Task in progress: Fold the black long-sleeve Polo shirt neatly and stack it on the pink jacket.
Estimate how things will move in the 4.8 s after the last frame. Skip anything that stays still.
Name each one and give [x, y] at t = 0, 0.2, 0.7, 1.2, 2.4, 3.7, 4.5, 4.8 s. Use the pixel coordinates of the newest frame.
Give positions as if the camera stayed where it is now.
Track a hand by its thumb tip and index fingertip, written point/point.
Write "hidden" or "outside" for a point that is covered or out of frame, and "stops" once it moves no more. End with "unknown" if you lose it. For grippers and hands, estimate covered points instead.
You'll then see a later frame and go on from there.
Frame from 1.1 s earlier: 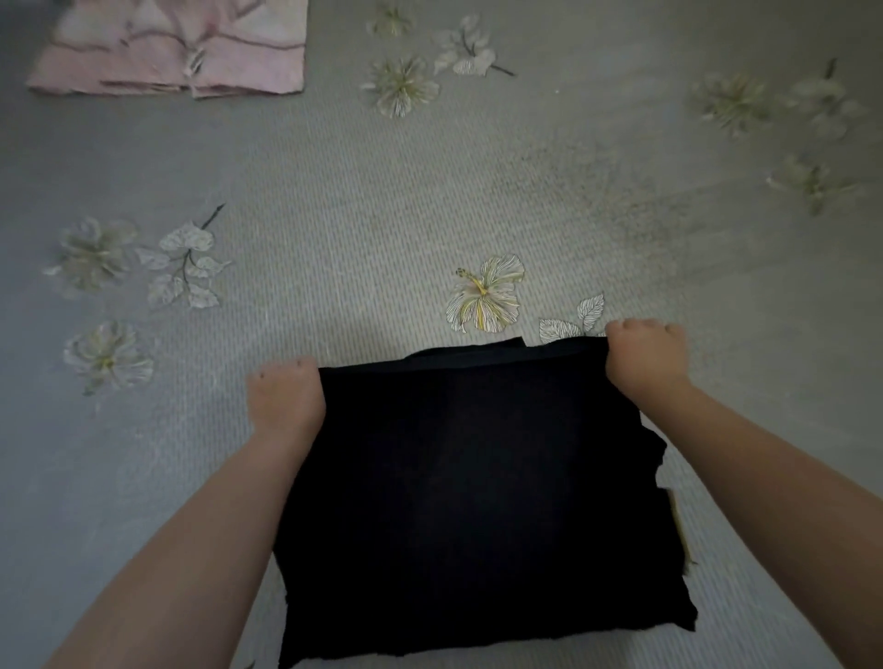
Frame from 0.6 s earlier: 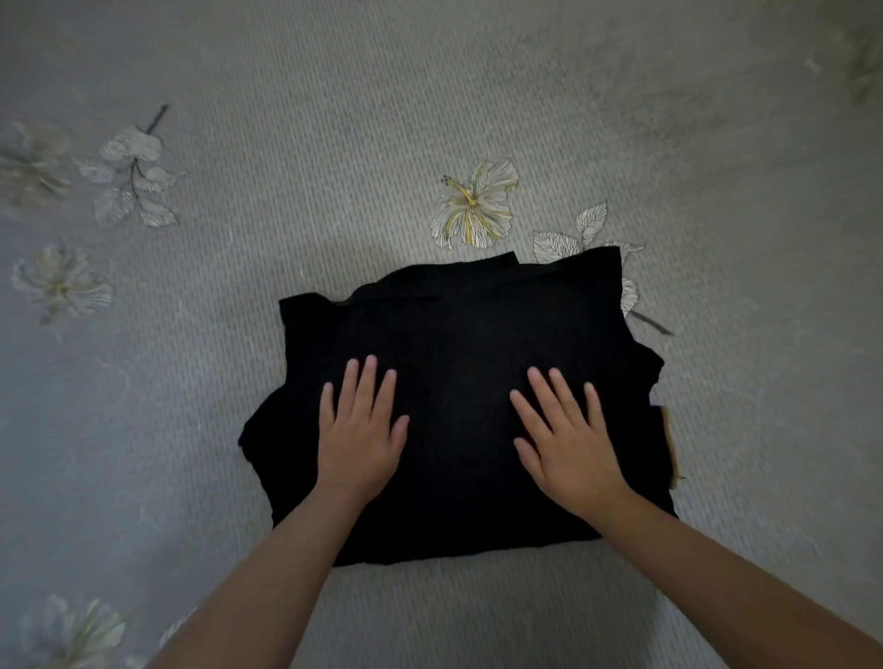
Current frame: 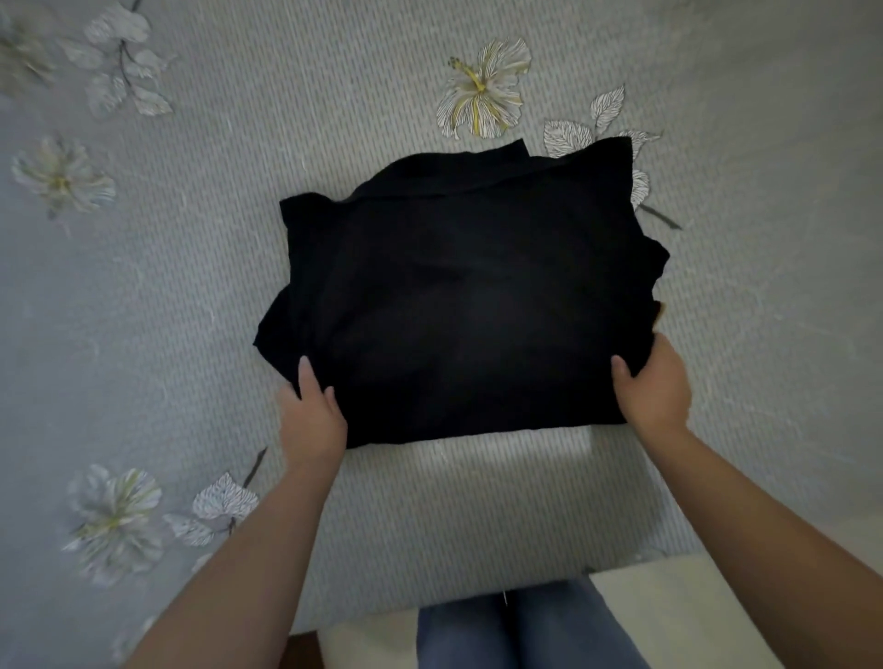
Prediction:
black long-sleeve polo shirt: [469, 297] [468, 307] [560, 342] [600, 372] [486, 384] [544, 386] hidden hidden
left hand: [327, 389]/[296, 358] [328, 417]/[296, 385] [507, 389]/[487, 372] [674, 254]/[701, 212] [339, 444]/[361, 381] [470, 382]/[503, 361] unknown
right hand: [616, 352]/[636, 340] [639, 351]/[646, 342] [774, 341]/[766, 331] [741, 339]/[745, 337] [429, 562]/[481, 503] [604, 494]/[631, 429] unknown

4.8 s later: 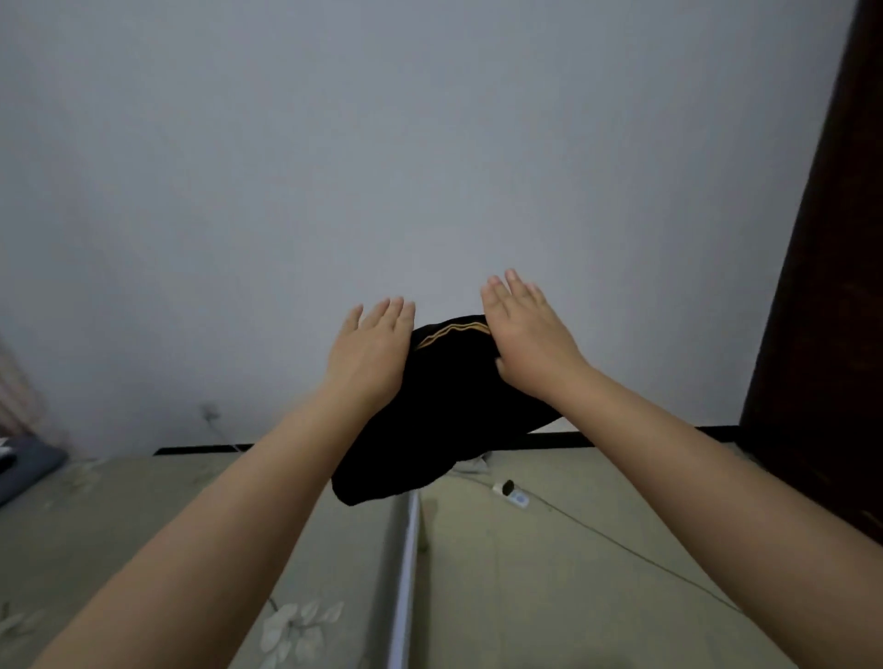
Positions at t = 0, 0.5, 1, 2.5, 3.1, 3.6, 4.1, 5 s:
black long-sleeve polo shirt: [444, 400] [439, 264] [432, 243] [270, 300] [155, 329] [40, 368] outside outside
left hand: [398, 330]/[411, 279] [412, 216]/[420, 185] [410, 210]/[412, 190] [249, 292]/[239, 288] [129, 326]/[113, 323] [7, 368]/outside outside outside
right hand: [501, 333]/[485, 265] [475, 225]/[467, 181] [451, 215]/[443, 189] [272, 285]/[257, 279] [155, 311]/[141, 312] [31, 348]/[13, 352] outside outside

